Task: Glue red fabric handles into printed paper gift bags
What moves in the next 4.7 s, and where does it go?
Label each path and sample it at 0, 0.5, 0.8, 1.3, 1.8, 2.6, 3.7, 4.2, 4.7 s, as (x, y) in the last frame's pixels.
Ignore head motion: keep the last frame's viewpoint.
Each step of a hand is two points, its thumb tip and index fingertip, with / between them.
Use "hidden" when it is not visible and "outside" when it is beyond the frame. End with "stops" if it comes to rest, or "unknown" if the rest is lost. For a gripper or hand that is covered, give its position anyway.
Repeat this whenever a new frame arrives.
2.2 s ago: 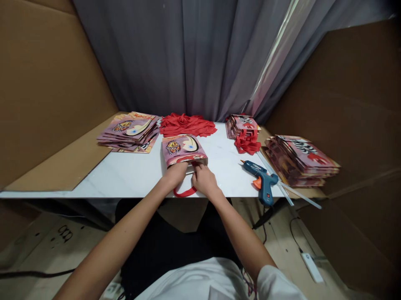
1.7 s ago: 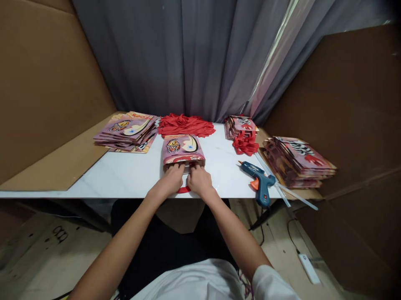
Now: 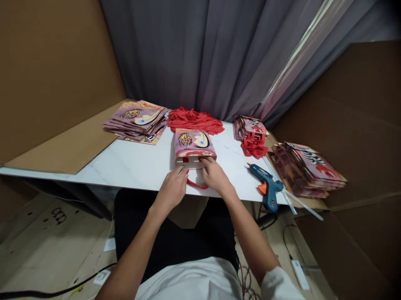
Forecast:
blue hot glue gun: (268, 182) (267, 181) (268, 180) (241, 181) (215, 170) (208, 169) stops
red fabric handle: (196, 186) (204, 187) (204, 187) (204, 187) (204, 187) (204, 187) (196, 197) stops
left hand: (186, 176)/(191, 170) (191, 163)/(196, 158) (191, 162)/(194, 154) (187, 169)/(187, 165) (185, 169)/(187, 170) (187, 168)/(189, 170) (184, 169)/(187, 169) (187, 173)/(189, 176) (186, 173)/(191, 172)
right hand: (206, 168)/(200, 163) (264, 187)/(269, 194) (265, 187)/(267, 191) (237, 198)/(231, 191) (211, 180)/(207, 175) (203, 175)/(203, 172) (203, 179)/(201, 174) (200, 177)/(198, 173) (203, 178)/(201, 174)

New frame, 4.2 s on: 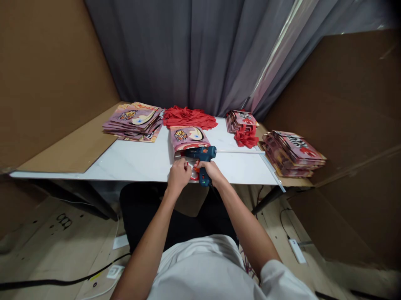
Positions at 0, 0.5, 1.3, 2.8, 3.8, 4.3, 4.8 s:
blue hot glue gun: (202, 157) (204, 156) (204, 156) (214, 162) (217, 162) (216, 160) (215, 159)
red fabric handle: (194, 180) (194, 180) (194, 180) (197, 181) (200, 180) (201, 173) (201, 173)
left hand: (185, 165)/(188, 167) (184, 165)/(189, 164) (185, 165)/(189, 164) (184, 166)/(189, 167) (196, 153)/(200, 151) (194, 160)/(196, 161) (195, 160)/(197, 161)
right hand: (197, 166)/(195, 163) (200, 167)/(198, 164) (201, 168)/(199, 166) (210, 170)/(209, 167) (209, 168)/(208, 167) (209, 167)/(208, 166) (209, 168)/(207, 171)

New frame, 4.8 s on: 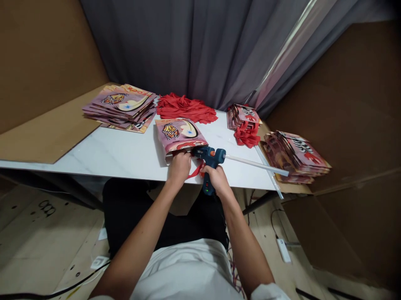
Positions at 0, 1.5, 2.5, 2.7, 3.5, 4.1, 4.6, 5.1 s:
left hand: (188, 157)/(191, 158) (191, 174)/(195, 177) (193, 179)/(196, 182) (194, 179)/(197, 181) (196, 179)/(201, 181) stops

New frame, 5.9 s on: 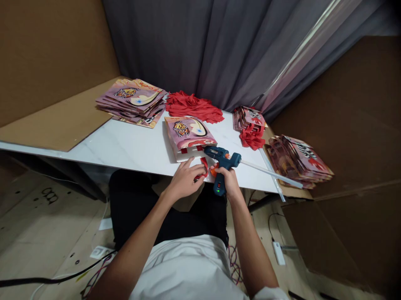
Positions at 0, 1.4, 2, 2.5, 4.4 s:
blue hot glue gun: (223, 161) (206, 166) (219, 164) (226, 162) hidden
left hand: (202, 176)/(205, 178) (184, 176)/(185, 165) stops
right hand: (215, 168)/(214, 165) (204, 180)/(202, 182) (214, 178)/(216, 179) (221, 175)/(222, 176) unknown

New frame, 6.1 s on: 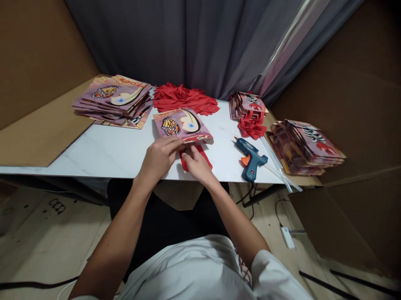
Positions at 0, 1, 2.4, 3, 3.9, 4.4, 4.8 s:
left hand: (179, 147)/(186, 143) (187, 149)/(191, 144) (201, 150)/(190, 144) (201, 150)/(192, 143) (203, 150)/(190, 143) (204, 151)/(188, 143) (201, 152)/(191, 148)
right hand: (182, 153)/(180, 148) (181, 152)/(182, 146) (190, 152)/(191, 140) (189, 153)/(187, 142) (190, 156)/(189, 141) (189, 155)/(189, 143) (192, 150)/(190, 146)

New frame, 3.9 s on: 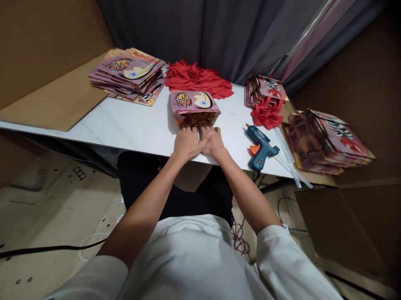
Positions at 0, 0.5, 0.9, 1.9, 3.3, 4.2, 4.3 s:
purple printed paper gift bag: (195, 107) (195, 108) (196, 108) (195, 109) hidden (181, 121) (180, 115)
red fabric handle: hidden hidden hidden (206, 150) (207, 138) (176, 108) (177, 104)
left hand: (211, 132)/(198, 126) (211, 134)/(196, 125) (209, 134)/(199, 130) (195, 138)/(193, 130) unknown
right hand: (197, 139)/(198, 124) (196, 137)/(197, 126) (200, 132)/(198, 128) (199, 132)/(199, 131) (208, 136)/(207, 128) (186, 100)/(182, 98) (188, 92)/(185, 90)

